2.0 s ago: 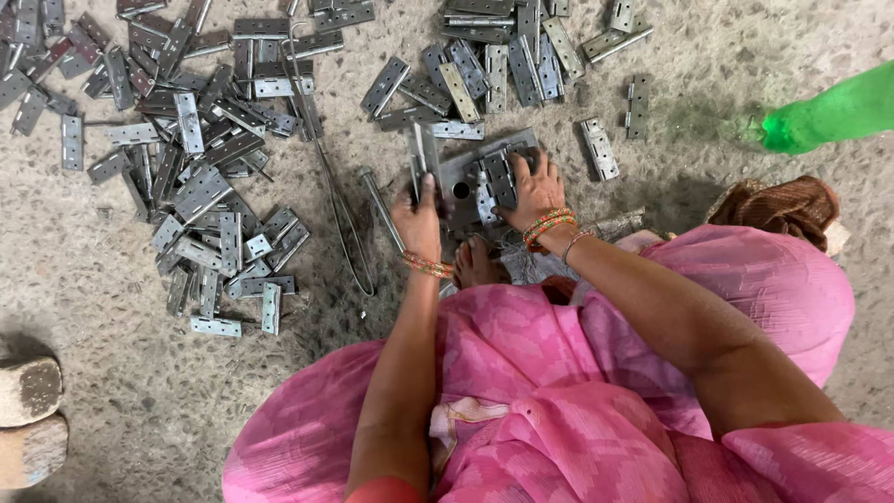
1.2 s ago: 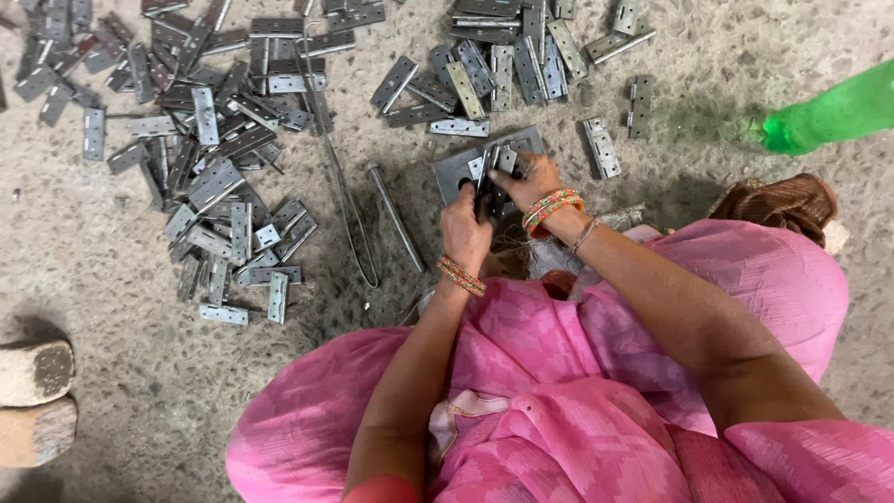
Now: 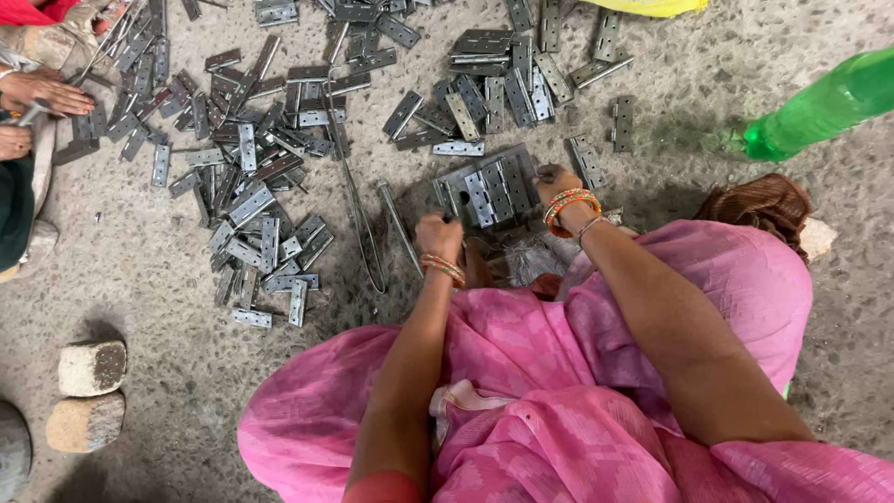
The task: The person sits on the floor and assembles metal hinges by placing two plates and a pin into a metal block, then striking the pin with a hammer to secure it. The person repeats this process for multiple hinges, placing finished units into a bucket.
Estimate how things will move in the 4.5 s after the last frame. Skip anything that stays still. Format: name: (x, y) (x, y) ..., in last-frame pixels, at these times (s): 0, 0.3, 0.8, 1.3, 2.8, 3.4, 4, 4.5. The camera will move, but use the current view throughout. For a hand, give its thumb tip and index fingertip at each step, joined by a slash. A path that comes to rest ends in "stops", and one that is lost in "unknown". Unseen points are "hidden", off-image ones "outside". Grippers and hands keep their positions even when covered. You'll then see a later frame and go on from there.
stack of metal hinges: (497, 193) (509, 189) (531, 190) (527, 201) (516, 176) (509, 178) stops
long steel bolt hammer: (401, 229) (401, 229) (401, 229) (401, 229) (401, 223) (384, 224) (494, 183) (498, 179)
left hand: (456, 213)/(445, 213) (495, 204)/(485, 202) (537, 209)/(520, 200) (540, 193)/(527, 183) (425, 247)/(403, 242) (400, 228)/(395, 250) (477, 210)/(470, 211) (484, 219)/(477, 215)
right hand: (525, 171)/(535, 162) (525, 164)/(535, 166) (513, 174)/(549, 183) (522, 182)/(558, 178) (498, 191)/(501, 167) stops

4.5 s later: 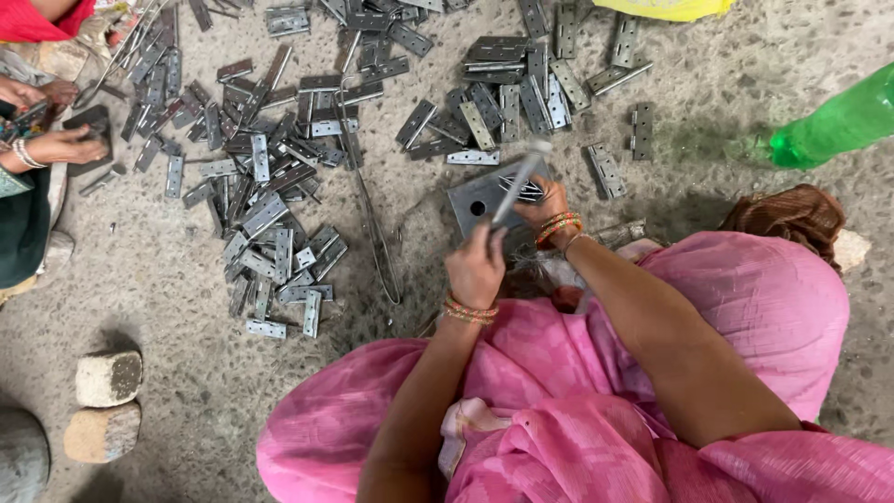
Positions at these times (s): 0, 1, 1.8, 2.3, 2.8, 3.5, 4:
stack of metal hinges: (522, 189) (529, 187) (529, 187) (533, 184) (534, 185) (542, 177) (554, 165)
long steel bolt hammer: (515, 190) (505, 180) (508, 196) (507, 197) (500, 199) (447, 200) (444, 217)
left hand: (500, 230)/(493, 225) (493, 229)/(485, 214) (495, 232)/(486, 221) (493, 230)/(487, 222) (490, 230)/(484, 224) (453, 220)/(450, 219) (442, 245)/(439, 248)
right hand: (505, 199)/(510, 177) (506, 198)/(511, 172) (505, 194)/(508, 177) (507, 193)/(512, 167) (509, 198)/(512, 174) (521, 190)/(525, 166) (528, 168)/(538, 160)

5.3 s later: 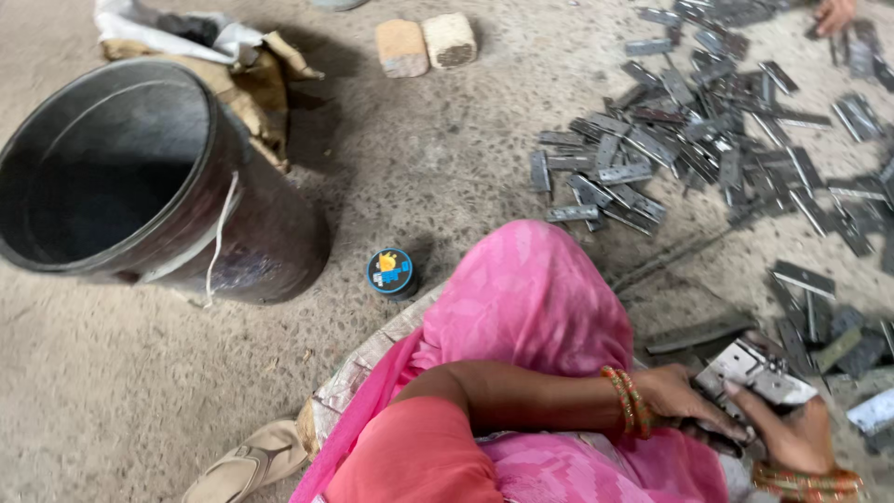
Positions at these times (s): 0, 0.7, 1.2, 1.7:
stack of metal hinges: (751, 387) (242, 68) hidden hidden
left hand: (742, 438)/(725, 432) (291, 103)/(283, 100) unknown
right hand: (735, 391)/(753, 362) (809, 459)/(844, 435) (814, 497)/(850, 487) (829, 482)/(858, 490)

